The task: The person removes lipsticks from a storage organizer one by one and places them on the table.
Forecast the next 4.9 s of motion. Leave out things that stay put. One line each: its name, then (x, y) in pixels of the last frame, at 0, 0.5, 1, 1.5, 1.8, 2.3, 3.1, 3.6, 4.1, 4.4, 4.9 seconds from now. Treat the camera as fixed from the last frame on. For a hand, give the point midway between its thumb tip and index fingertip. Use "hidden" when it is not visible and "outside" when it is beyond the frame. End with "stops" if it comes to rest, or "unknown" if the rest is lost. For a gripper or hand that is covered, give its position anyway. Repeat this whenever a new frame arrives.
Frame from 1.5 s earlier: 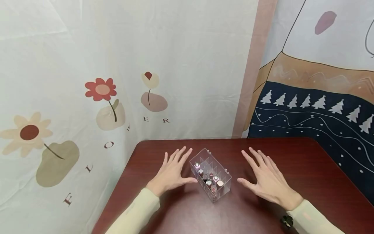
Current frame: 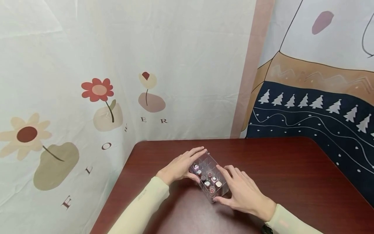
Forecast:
clear plastic lipstick organizer: (209, 176) (209, 175) (211, 175) (211, 174) (212, 172) (214, 172) stops
right hand: (211, 183) (213, 180) (214, 178) (220, 173) (224, 170) (227, 166) (228, 166) (224, 163) (216, 164) (214, 165) (211, 167)

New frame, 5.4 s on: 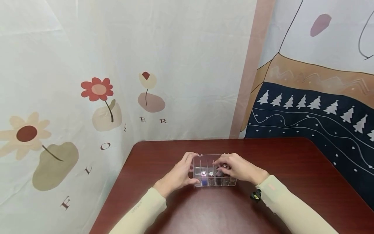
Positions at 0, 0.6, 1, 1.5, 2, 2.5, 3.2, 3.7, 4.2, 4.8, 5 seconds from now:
clear rose-gold lipstick: (218, 168) (219, 168) (220, 168) (219, 166) (223, 163) (227, 157) (239, 150) (246, 149) (248, 155) (247, 161) (248, 161)
right hand: (211, 168) (212, 168) (212, 167) (213, 163) (216, 159) (223, 152) (237, 145) (243, 146) (245, 151) (244, 157) (243, 157)

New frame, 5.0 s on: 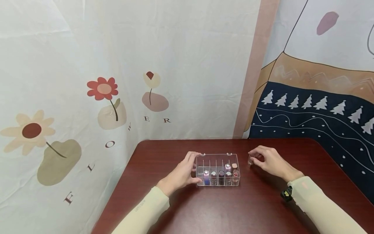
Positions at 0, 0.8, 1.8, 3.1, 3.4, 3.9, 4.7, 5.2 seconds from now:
right hand: (247, 157) (246, 156) (233, 160) (222, 167) (222, 167) (221, 167) (221, 166) (222, 162)

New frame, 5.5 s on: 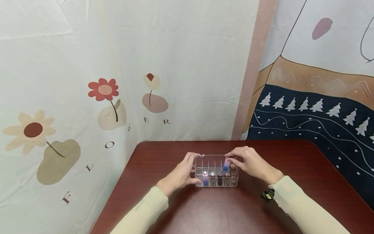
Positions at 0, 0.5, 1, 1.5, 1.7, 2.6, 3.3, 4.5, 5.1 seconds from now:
pink and blue gradient lipstick: (226, 165) (232, 160) (243, 154) (254, 152) (257, 152) (258, 161) (257, 163) (257, 164) hidden
right hand: (223, 159) (229, 154) (241, 149) (253, 147) (255, 147) (255, 155) (252, 158) (248, 155) (235, 160)

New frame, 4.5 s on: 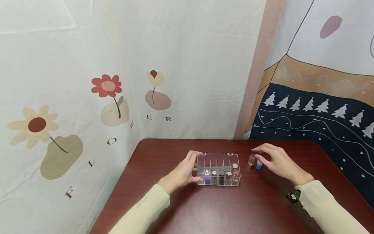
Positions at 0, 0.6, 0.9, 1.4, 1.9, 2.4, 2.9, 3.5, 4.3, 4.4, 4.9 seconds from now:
dark red lipstick with gold top: (235, 167) (235, 167) (235, 167) (235, 167) (235, 167) (235, 167) (235, 167) (236, 166) (238, 162) (239, 161) (246, 157)
right hand: (250, 155) (237, 160) (232, 163) (231, 165) (229, 165) (228, 166) (229, 167) (230, 165) (236, 159) (237, 158) (244, 155)

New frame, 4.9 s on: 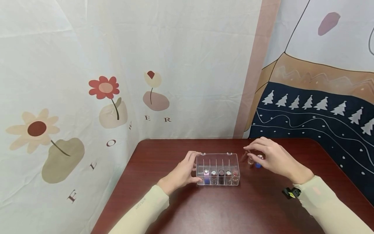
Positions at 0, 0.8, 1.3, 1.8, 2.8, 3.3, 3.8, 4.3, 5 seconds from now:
dark red lipstick with gold top: (244, 157) (264, 153) (269, 155) (268, 160) stops
right hand: (243, 155) (263, 150) (268, 151) (266, 156) (264, 158) (263, 156) (258, 157) (248, 160) (234, 165)

